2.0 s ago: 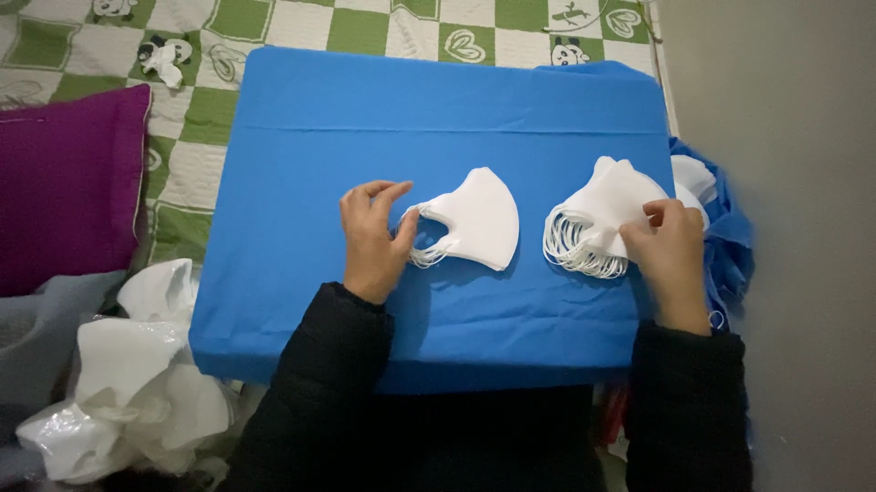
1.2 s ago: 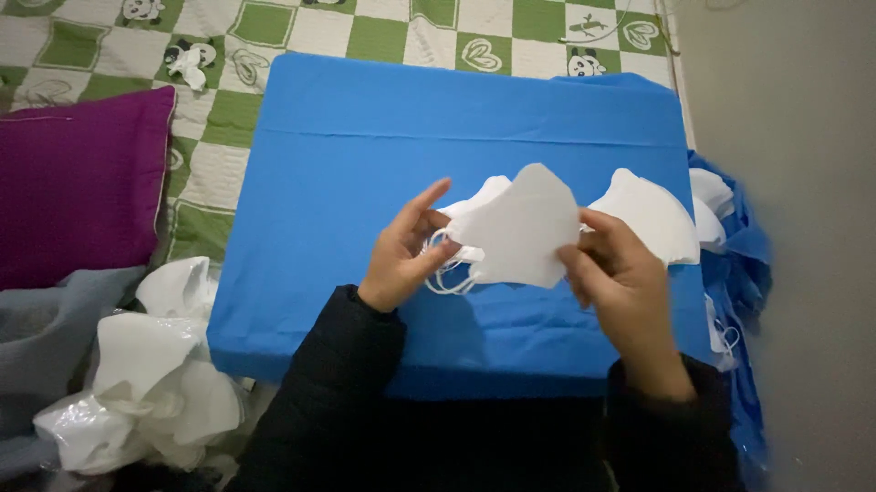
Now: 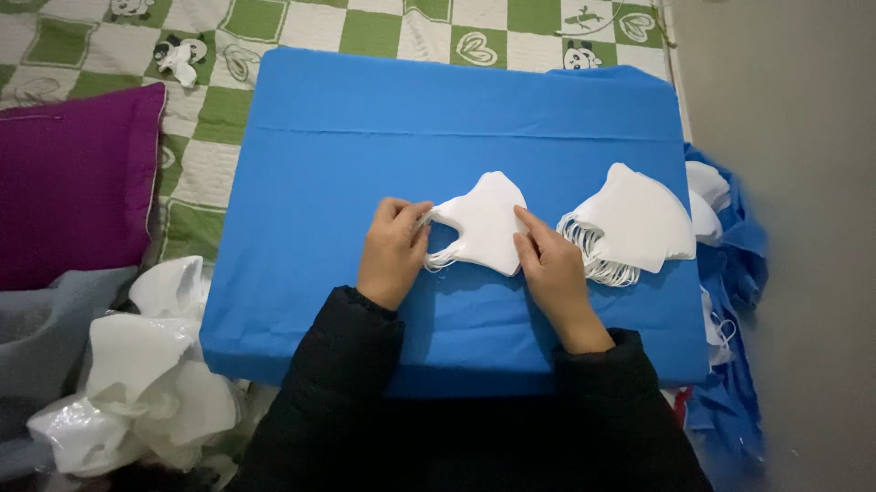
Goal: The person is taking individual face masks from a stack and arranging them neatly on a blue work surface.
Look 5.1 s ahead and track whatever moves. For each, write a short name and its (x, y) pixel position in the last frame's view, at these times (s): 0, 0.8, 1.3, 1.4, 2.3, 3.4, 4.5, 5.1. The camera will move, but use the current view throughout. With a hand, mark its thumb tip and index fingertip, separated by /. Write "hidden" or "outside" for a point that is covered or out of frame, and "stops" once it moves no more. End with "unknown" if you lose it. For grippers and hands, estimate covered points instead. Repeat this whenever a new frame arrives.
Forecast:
white folded face mask: (631, 219) (631, 219) (631, 219) (631, 219) (631, 215) (632, 211) (633, 212) (573, 217)
left hand: (422, 227)/(429, 207) (423, 229)/(428, 209) (431, 219)/(421, 195) (431, 217)/(421, 195) (427, 217)/(424, 196) (430, 219)/(431, 200) (431, 220)/(432, 199) (448, 240)/(433, 169)
right hand: (520, 235)/(516, 206) (517, 236)/(511, 213) (637, 232)/(674, 208) (638, 233)/(672, 208) (633, 233)/(662, 216) (637, 239)/(671, 204) (641, 232)/(668, 216) (610, 248)/(615, 206)

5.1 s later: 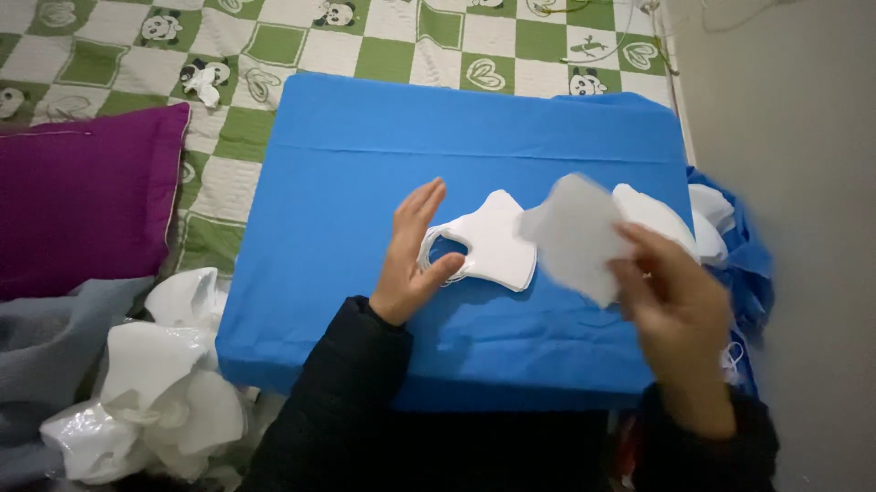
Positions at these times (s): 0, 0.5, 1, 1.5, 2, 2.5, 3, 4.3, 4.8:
white folded face mask: (579, 235) (498, 234) (496, 239) (493, 239) (496, 241) (496, 241) (496, 241) hidden hidden
white folded face mask: (652, 219) (652, 219) (652, 219) (652, 219) (652, 219) (638, 230) (617, 226) (496, 240) (496, 240)
left hand: (458, 255)/(444, 187) (440, 233)/(439, 200) (435, 235)/(441, 212) (433, 244)/(438, 222) (443, 242)/(436, 216) (440, 235)/(431, 212) (463, 248)/(446, 196) (425, 249)/(441, 226) (440, 232)/(421, 199)
right hand: (614, 266)/(619, 226) (540, 250)/(535, 225) (531, 249)/(522, 227) (522, 251)/(514, 232) (589, 250)/(590, 230) (628, 249)/(661, 227) (647, 252)/(637, 254) (528, 253)/(525, 228) (585, 244)/(583, 226)

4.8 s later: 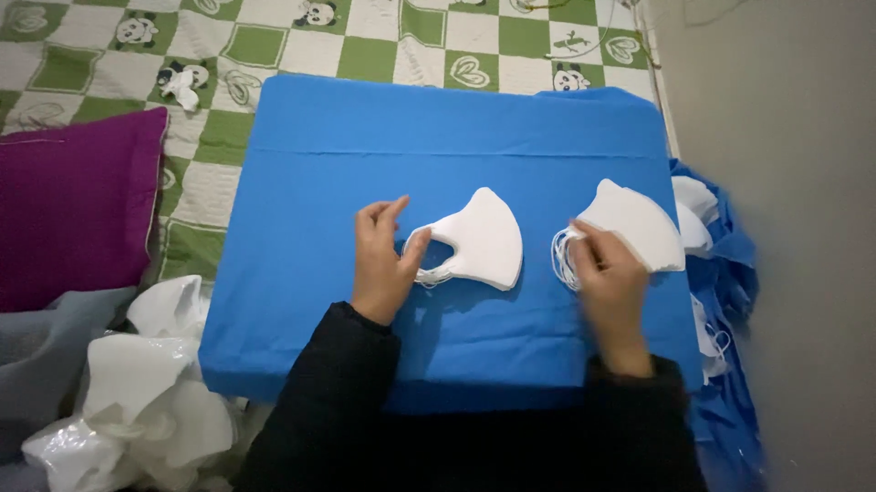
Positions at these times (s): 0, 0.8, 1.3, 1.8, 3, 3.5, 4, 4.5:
white folded face mask: (631, 223) (623, 221) (599, 228) (494, 231) (480, 240) stops
left hand: (426, 233)/(406, 201) (422, 235)/(418, 211) (449, 254)/(436, 202) (423, 234)/(420, 200) (444, 243)/(439, 223) (411, 234)/(428, 220) (414, 254)/(440, 220) (417, 253)/(441, 224)
right hand: (571, 241)/(569, 223) (622, 244)/(648, 226) (633, 256)/(638, 251) (528, 244)/(545, 202) (507, 250)/(501, 231) stops

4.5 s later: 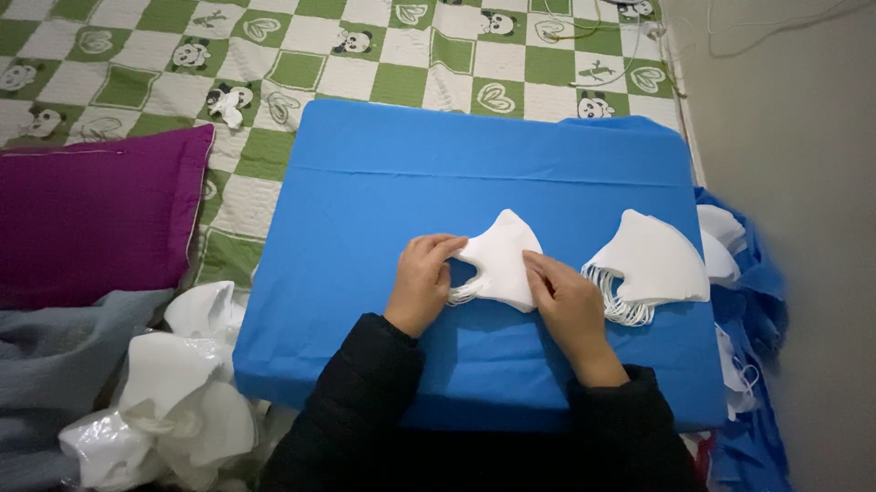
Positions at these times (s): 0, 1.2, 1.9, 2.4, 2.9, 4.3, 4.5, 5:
white folded face mask: (652, 257) (652, 257) (646, 250) (647, 248) (518, 243) (506, 258) stops
left hand: (440, 268)/(464, 240) (440, 239)/(431, 209) (440, 241)/(431, 209) (448, 245)/(437, 211) (468, 261)/(447, 205) (451, 255)/(446, 229) stops
right hand: (529, 269)/(524, 253) (649, 272)/(684, 247) (646, 269)/(678, 232) (685, 256)/(688, 249) (558, 268)/(560, 239) (644, 265)/(671, 239) (644, 262)/(670, 242) (651, 267)/(676, 243)

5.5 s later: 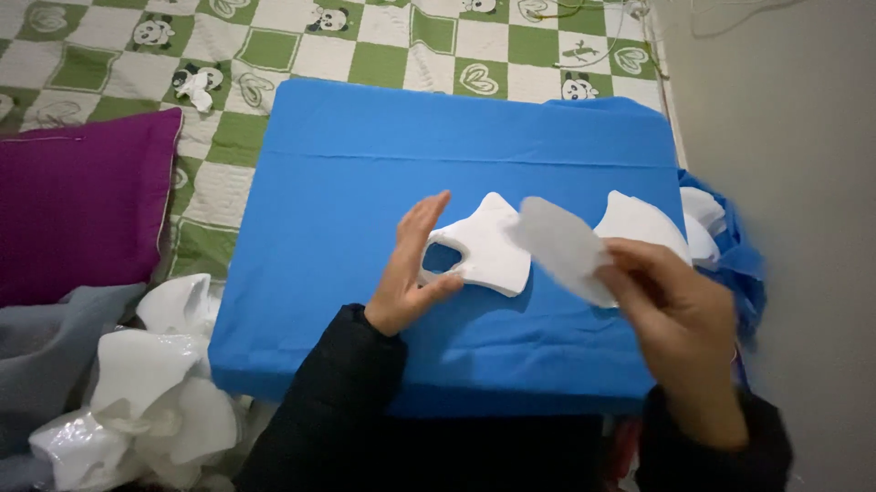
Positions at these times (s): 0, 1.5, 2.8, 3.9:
white folded face mask: (563, 249) (490, 244) stops
left hand: (458, 279)/(448, 198) (441, 247)/(427, 214) (438, 249)/(429, 218) (435, 244)/(425, 214)
right hand: (602, 273)/(604, 242) (636, 253)/(665, 230) (633, 249)/(669, 227) (647, 250)/(657, 230)

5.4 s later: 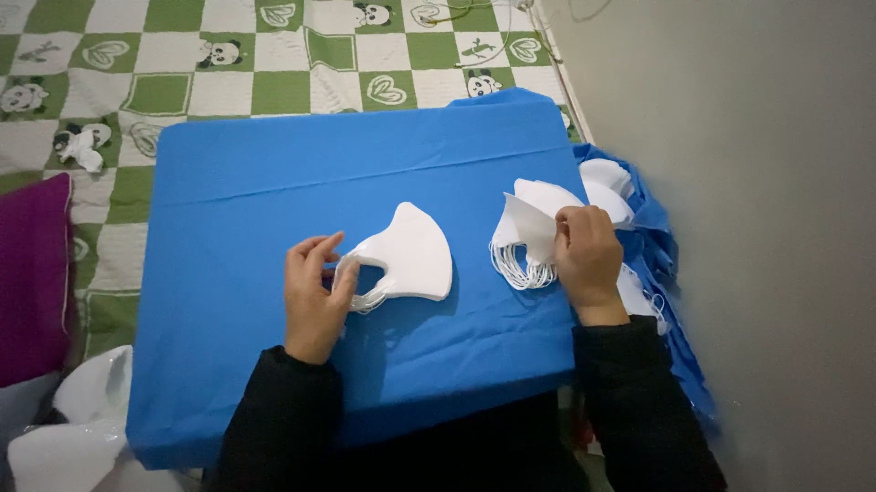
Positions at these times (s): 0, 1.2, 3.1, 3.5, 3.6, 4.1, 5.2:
white folded face mask: (531, 228) (400, 251) (356, 252) (356, 252) (356, 252) hidden hidden
white folded face mask: (547, 195) (547, 195) (539, 212) (539, 193) (534, 187) (421, 232) (401, 252)
left hand: (358, 264)/(342, 238) (348, 261)/(349, 238) (388, 308)/(396, 300) outside outside (404, 271)/(348, 200) (364, 265)/(365, 237)
right hand: (561, 222)/(558, 217) (447, 245)/(445, 231) (559, 219)/(578, 198) (579, 201)/(583, 199) (579, 199)/(582, 197) (478, 251)/(477, 223) (450, 254)/(441, 237)

